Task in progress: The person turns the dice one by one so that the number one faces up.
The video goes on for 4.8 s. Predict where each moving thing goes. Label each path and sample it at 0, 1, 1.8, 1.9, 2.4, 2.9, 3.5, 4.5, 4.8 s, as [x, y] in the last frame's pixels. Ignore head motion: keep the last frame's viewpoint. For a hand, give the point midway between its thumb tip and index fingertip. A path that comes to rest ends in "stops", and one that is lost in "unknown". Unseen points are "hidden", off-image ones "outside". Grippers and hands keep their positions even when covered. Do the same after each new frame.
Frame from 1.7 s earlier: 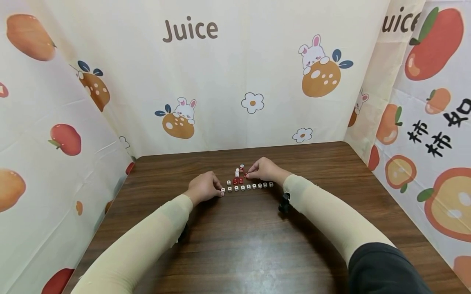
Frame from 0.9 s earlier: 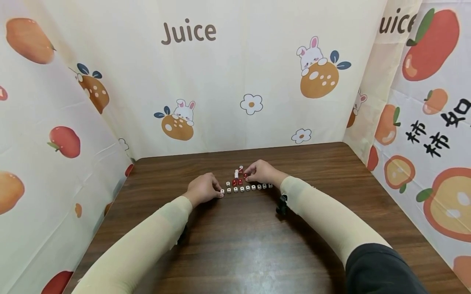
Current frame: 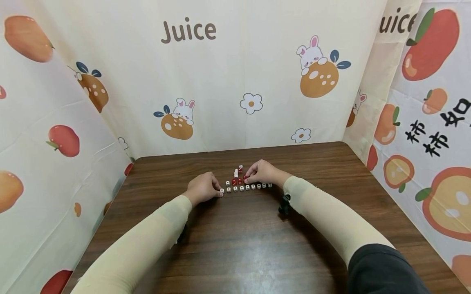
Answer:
right hand: [246, 182] [246, 184] [242, 172] [241, 172] [240, 171] [240, 172] [245, 172] [246, 176] [249, 177]

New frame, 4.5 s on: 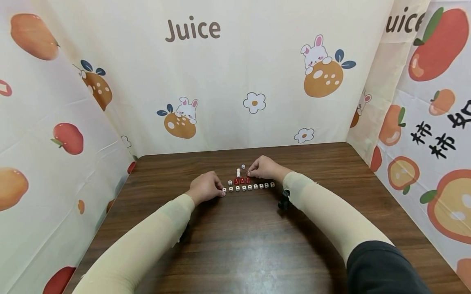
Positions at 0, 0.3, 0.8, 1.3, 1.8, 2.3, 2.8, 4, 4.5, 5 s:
right hand: [248, 176] [251, 177] [252, 177] [255, 177] [256, 181] [256, 182] [256, 182] [249, 171] [243, 166] [241, 166]

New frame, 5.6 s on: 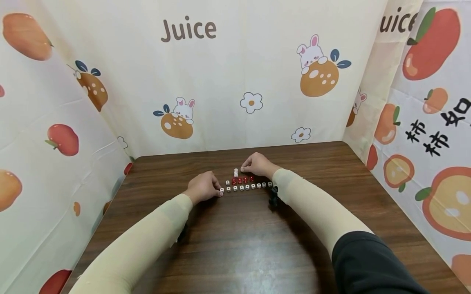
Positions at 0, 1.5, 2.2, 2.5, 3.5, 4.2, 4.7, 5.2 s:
white die: [242, 169] [250, 170] [258, 176] stops
right hand: [241, 171] [250, 173] [258, 180] [258, 181] [255, 175] [237, 168] stops

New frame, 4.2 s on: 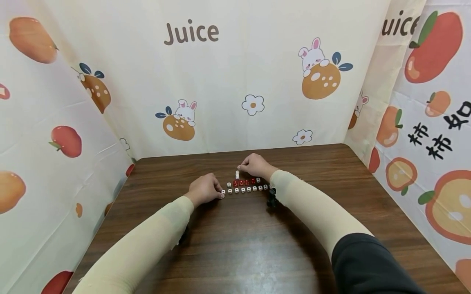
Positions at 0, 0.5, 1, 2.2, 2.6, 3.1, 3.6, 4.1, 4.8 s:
white die: [237, 172] [238, 172] [239, 172] [245, 172] [244, 172] [244, 172] [246, 170] [253, 169] [264, 176]
right hand: [239, 170] [238, 171] [241, 173] [251, 173] [245, 173] [245, 175] [246, 173] [253, 173] [265, 179]

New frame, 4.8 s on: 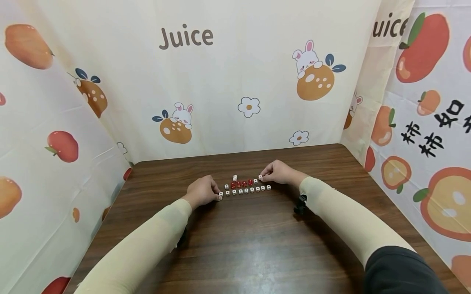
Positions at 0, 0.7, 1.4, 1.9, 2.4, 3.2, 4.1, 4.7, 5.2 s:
right hand: [262, 180] [263, 184] [260, 178] [242, 175] [235, 177] [236, 174] [238, 180] stops

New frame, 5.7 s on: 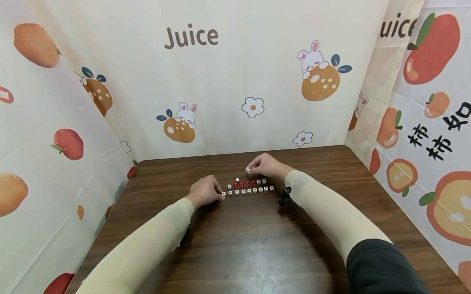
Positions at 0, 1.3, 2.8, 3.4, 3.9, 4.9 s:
white die: [248, 170] [270, 179] stops
left hand: [223, 199] [223, 199] [221, 196] [228, 181] [233, 180] [233, 179]
right hand: [248, 173] [272, 183] stops

